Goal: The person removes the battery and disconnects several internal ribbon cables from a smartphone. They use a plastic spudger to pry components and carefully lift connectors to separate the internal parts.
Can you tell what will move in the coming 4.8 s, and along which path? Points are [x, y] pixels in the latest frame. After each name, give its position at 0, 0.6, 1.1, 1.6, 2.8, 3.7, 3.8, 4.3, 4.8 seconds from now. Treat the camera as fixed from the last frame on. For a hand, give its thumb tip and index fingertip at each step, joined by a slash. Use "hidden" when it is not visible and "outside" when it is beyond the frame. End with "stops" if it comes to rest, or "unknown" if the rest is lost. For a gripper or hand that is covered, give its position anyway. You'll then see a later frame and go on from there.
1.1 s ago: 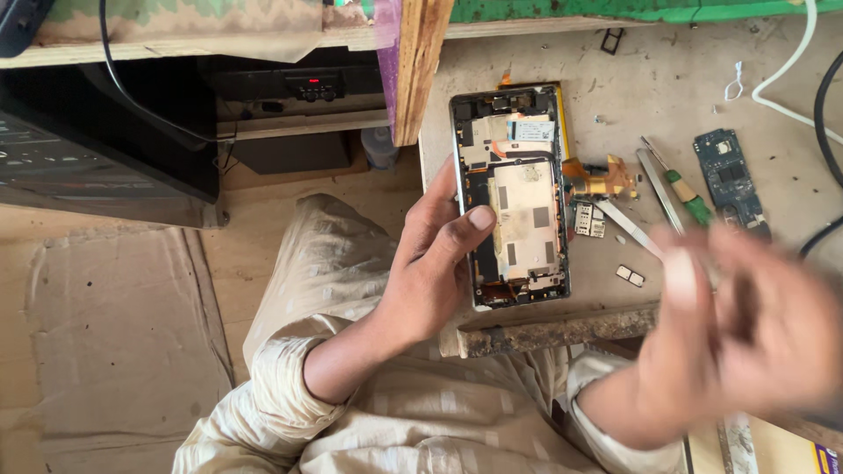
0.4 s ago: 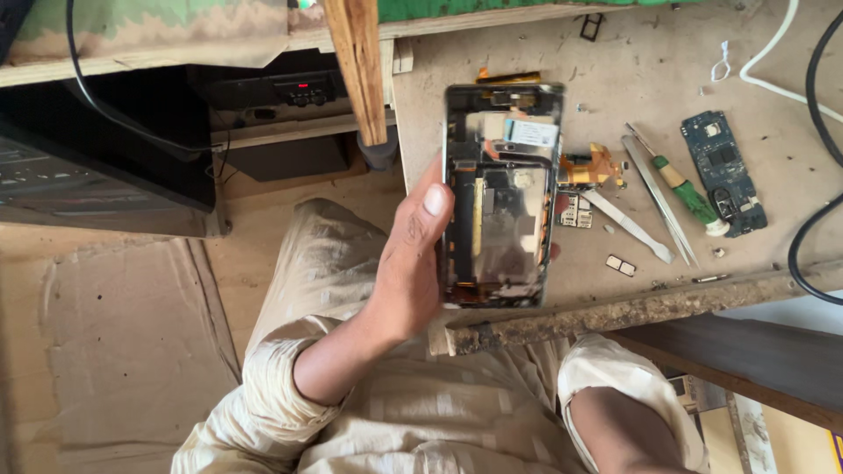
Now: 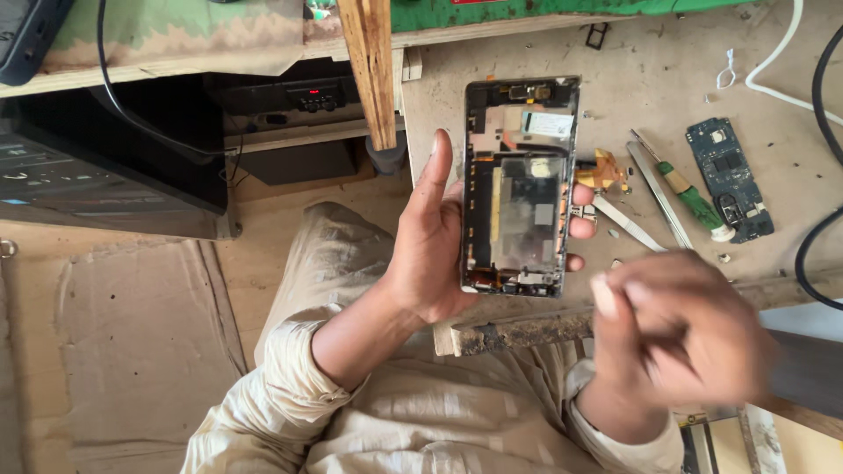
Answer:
opened smartphone chassis: [518, 187] [532, 193] [542, 194] [535, 195] [502, 226] [489, 219] [494, 212] [494, 201] [497, 198]
left hand: [433, 133]/[566, 154] [465, 149]/[550, 171] [479, 169]/[546, 182] [465, 178]/[549, 187] [386, 222]/[543, 178] [388, 238]/[535, 154] [393, 224]/[537, 153] [394, 221]/[531, 147] [403, 204]/[533, 144]
right hand: [607, 283]/[639, 274] [535, 227]/[562, 183] [511, 204]/[524, 201] [491, 248]/[524, 204] [448, 295]/[489, 288] [506, 284]/[513, 261] [512, 280]/[516, 259] [496, 283]/[507, 258] [490, 284]/[505, 264]

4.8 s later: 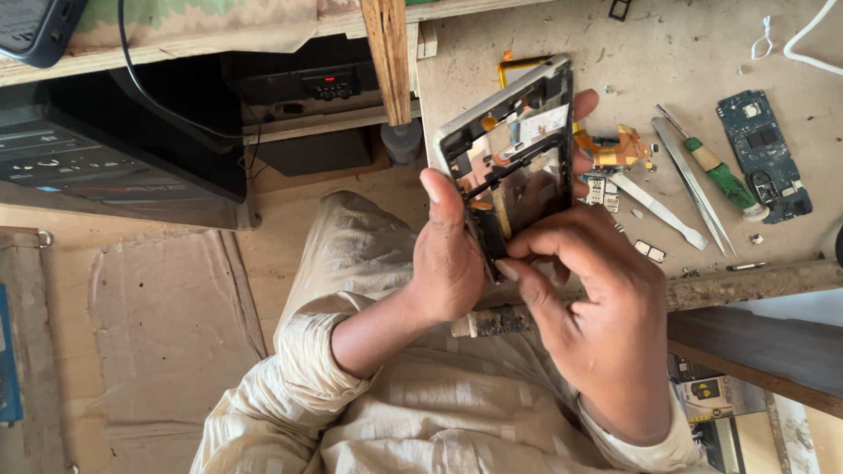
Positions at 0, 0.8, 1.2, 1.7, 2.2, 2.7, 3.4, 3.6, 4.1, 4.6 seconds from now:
opened smartphone chassis: [514, 174] [517, 168] [511, 170] [497, 169] [508, 171] [510, 172] [513, 176] [515, 175] [520, 176] [524, 178]
left hand: [417, 179]/[551, 119] [434, 156]/[559, 142] [427, 150]/[540, 114] [391, 146]/[542, 126] [416, 132]/[553, 128] [421, 122]/[564, 122] [439, 117]/[566, 128] [444, 112]/[570, 130] [452, 113]/[573, 130] [461, 113]/[570, 128]
right hand: [506, 264]/[521, 244] [514, 247]/[527, 223] [514, 250]/[528, 208] [569, 266]/[578, 247] [534, 253]/[547, 238] [543, 245]/[551, 233] [551, 282]/[533, 265] [559, 285]/[527, 264] [546, 278]/[524, 259] [535, 265]/[543, 249]

